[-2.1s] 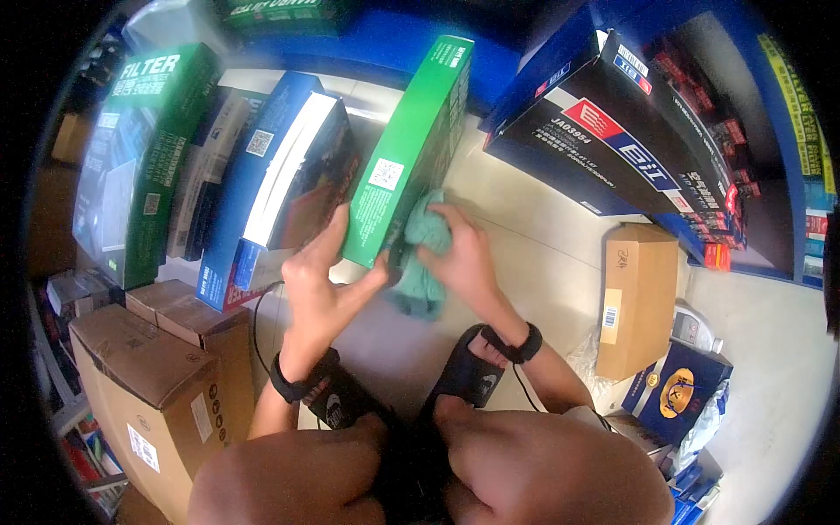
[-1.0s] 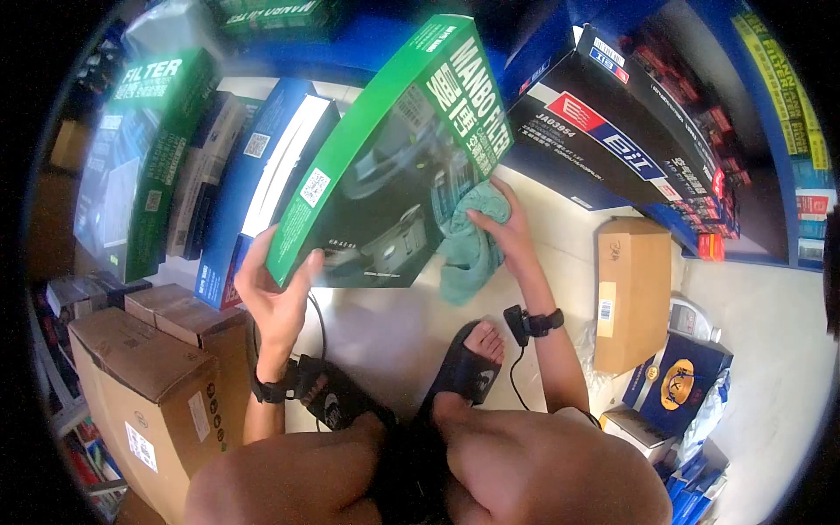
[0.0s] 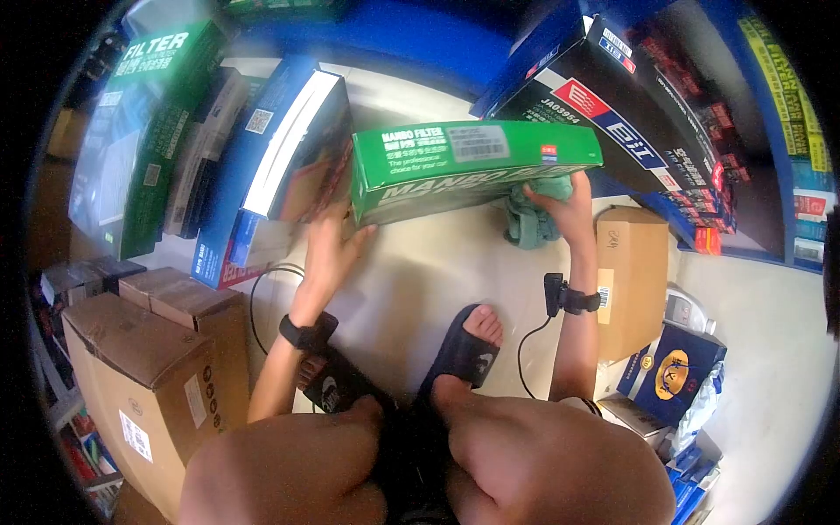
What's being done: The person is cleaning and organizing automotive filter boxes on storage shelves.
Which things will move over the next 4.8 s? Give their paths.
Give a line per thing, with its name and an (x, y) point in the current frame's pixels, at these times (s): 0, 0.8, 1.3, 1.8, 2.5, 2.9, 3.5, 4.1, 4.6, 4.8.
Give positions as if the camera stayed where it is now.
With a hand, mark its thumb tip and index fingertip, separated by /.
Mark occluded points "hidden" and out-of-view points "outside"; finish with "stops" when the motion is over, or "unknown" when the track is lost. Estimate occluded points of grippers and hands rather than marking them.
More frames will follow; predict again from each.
green Manbo cabin filter box: (466, 168) (453, 160) (445, 156) (442, 169) (459, 171) (477, 169) (454, 189) (456, 199) (449, 222) (449, 223)
teal cleaning cloth: (535, 213) (566, 208) (448, 149) (407, 161) (525, 147) (432, 156) (522, 153) (528, 154) (530, 187) (530, 214)
left hand: (371, 225)/(357, 199) (379, 182)/(342, 116) (368, 188)/(342, 137) (367, 200)/(345, 150) (369, 204)/(354, 160) (361, 208)/(347, 161) (374, 221)/(363, 175) (341, 208)/(343, 161) (349, 208)/(363, 209) (358, 202)/(374, 195)
right hand: (523, 185)/(544, 155) (574, 189)/(608, 164) (399, 206)/(371, 111) (393, 181)/(380, 129) (500, 152)/(505, 109) (402, 183)/(392, 130) (477, 181)/(465, 126) (511, 182)/(499, 127) (525, 215)/(513, 157) (541, 237)/(529, 174)

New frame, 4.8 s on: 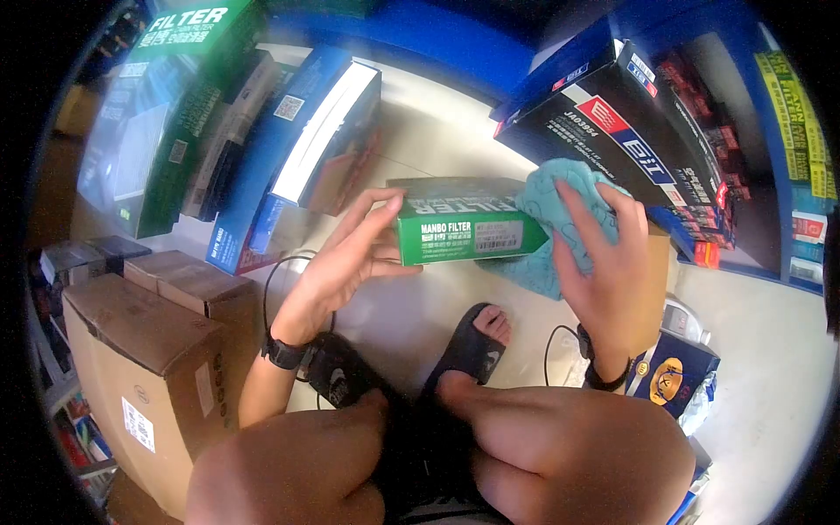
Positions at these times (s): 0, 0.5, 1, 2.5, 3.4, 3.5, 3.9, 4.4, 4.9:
green Manbo cabin filter box: (483, 223) (471, 225) (463, 190) (463, 219) (463, 219) (463, 221) (468, 224) (468, 227) (468, 237)
teal cleaning cloth: (559, 220) (553, 244) (435, 236) (463, 187) (455, 195) (479, 182) (448, 251) (511, 201) (459, 264)
left hand: (396, 197)/(405, 191) (402, 227)/(413, 232) (394, 246)/(403, 230) (400, 246)/(395, 241) (401, 251)/(391, 258) (400, 252)/(386, 260) (407, 249)/(399, 258) (407, 250)/(398, 258) (409, 259)/(399, 260)
right hand: (566, 242)/(562, 185) (565, 231)/(562, 191) (429, 271)/(413, 246) (474, 213)/(463, 157) (462, 214)/(446, 191) (485, 187)/(476, 165) (456, 272)/(436, 248) (521, 200)/(517, 175) (464, 291)/(450, 260)

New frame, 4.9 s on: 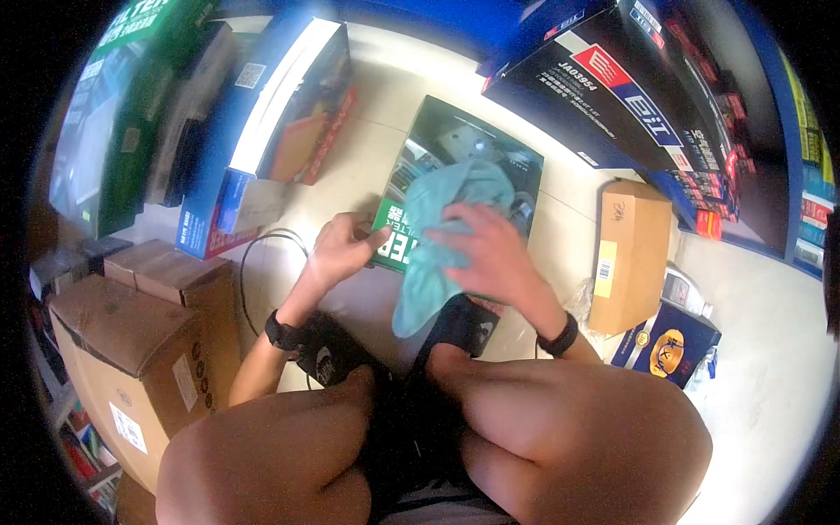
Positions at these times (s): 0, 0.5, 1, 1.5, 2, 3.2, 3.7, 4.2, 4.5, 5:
green Manbo cabin filter box: (454, 199) (457, 201) (458, 204) (461, 204) (460, 206) (465, 209) (465, 212) (470, 219) stops
teal cleaning cloth: (444, 230) (512, 178) (495, 240) (487, 248) (464, 259) (486, 251) (483, 158) (510, 171) (486, 169) (498, 167)
left hand: (389, 226)/(379, 228) (388, 226)/(381, 228) (388, 232)/(378, 216) (397, 237)/(383, 209) (399, 243)/(384, 206) (402, 250)/(389, 212) (407, 247)/(404, 211) (411, 240)/(402, 214) (410, 236)/(401, 219) (408, 243)/(394, 229)
right hand: (450, 260)/(433, 226) (522, 182)/(518, 157) (501, 287)/(484, 254) (493, 275)/(487, 223) (494, 262)/(486, 220) (499, 288)/(479, 267) (491, 182)/(482, 151) (523, 192)/(510, 163) (492, 191)/(481, 162) (509, 181)/(492, 155)

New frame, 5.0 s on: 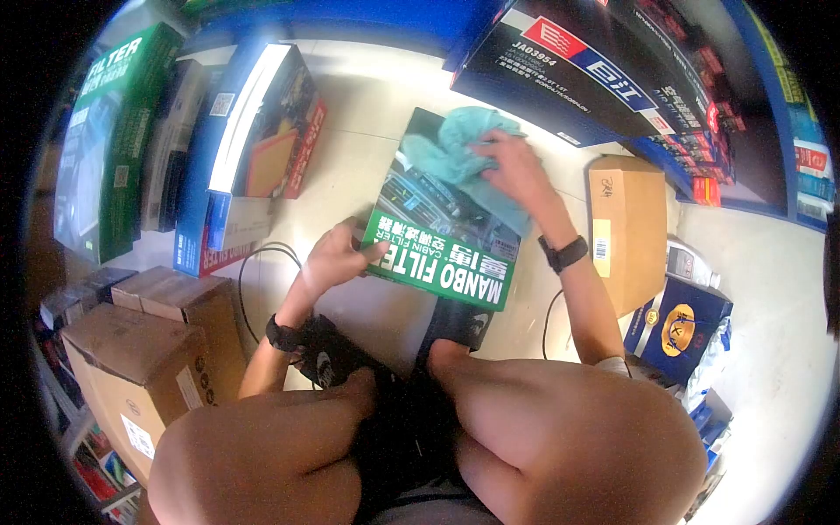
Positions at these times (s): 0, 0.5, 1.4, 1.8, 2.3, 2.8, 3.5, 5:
green Manbo cabin filter box: (444, 213) (442, 212) (437, 209) (426, 206) (411, 204) (416, 159) (429, 84) (545, 90)
teal cleaning cloth: (462, 155) (420, 171) (436, 176) (543, 179) (534, 168) (529, 193) stops
left hand: (387, 241)/(375, 230) (383, 231)/(368, 224) (379, 234)/(373, 226) (368, 231)/(358, 222) (341, 219)/(334, 210) (280, 165)/(310, 155) (348, 171)/(316, 118) (451, 115)/(438, 70)
right hand: (484, 170)/(463, 145) (444, 211)/(420, 177) (456, 199)/(437, 170) (558, 181)/(557, 153) (507, 220)/(484, 181) (499, 166)/(497, 130) (502, 99)/(498, 87) (603, 133)/(603, 129)

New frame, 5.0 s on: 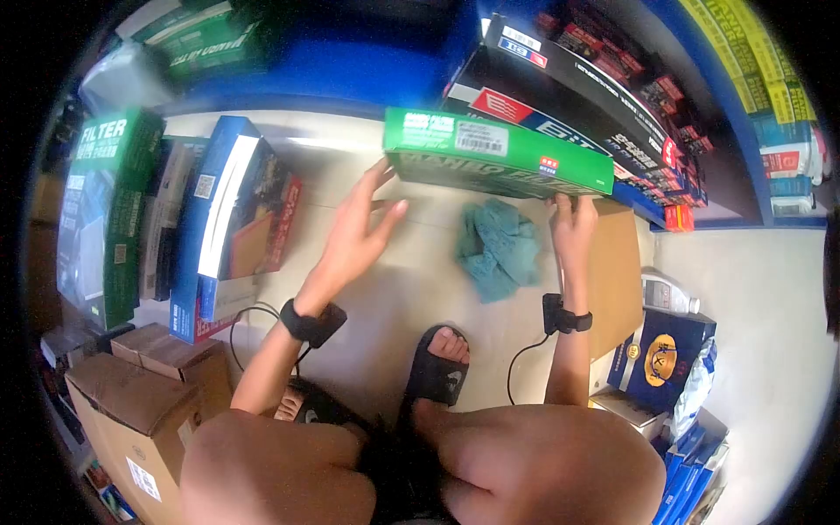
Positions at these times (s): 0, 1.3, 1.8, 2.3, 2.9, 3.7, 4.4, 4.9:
green Manbo cabin filter box: (496, 157) (552, 165) (544, 167) stops
teal cleaning cloth: (497, 248) (497, 248) (485, 239) (371, 178) (342, 41) (378, 55) (313, 55) (365, 64)
left hand: (403, 199)/(389, 155) (478, 205)/(481, 136) (451, 253)/(472, 206) (359, 197)/(348, 122) (322, 59)/(324, 36) (350, 72)/(356, 63) (309, 64)/(313, 60) (297, 70)/(297, 73)
right hand: (558, 190)/(558, 186) (515, 249)/(546, 216) (496, 255)/(503, 220) (404, 189)/(390, 136) (371, 23)/(344, 4) (375, 62)/(370, 64) (311, 72)/(310, 61) (364, 80)/(359, 65)

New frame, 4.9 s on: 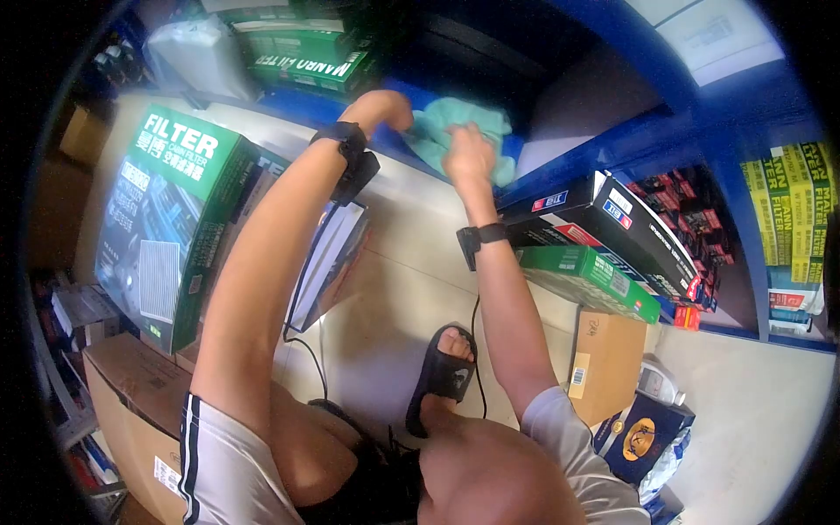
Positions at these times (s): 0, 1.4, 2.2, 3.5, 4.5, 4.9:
teal cleaning cloth: (459, 134) (438, 87) (442, 121) (468, 92) (471, 139) (406, 106)
left hand: (397, 123)/(393, 122) (389, 107)/(395, 85) (403, 104)/(407, 94) (398, 103)/(407, 82) (393, 118)/(401, 108) (385, 102)/(385, 95)
right hand: (456, 151)/(453, 131) (424, 86)/(426, 77) (425, 117)/(427, 100) (482, 78)/(489, 69) (466, 137)/(472, 125) (386, 115)/(391, 96)

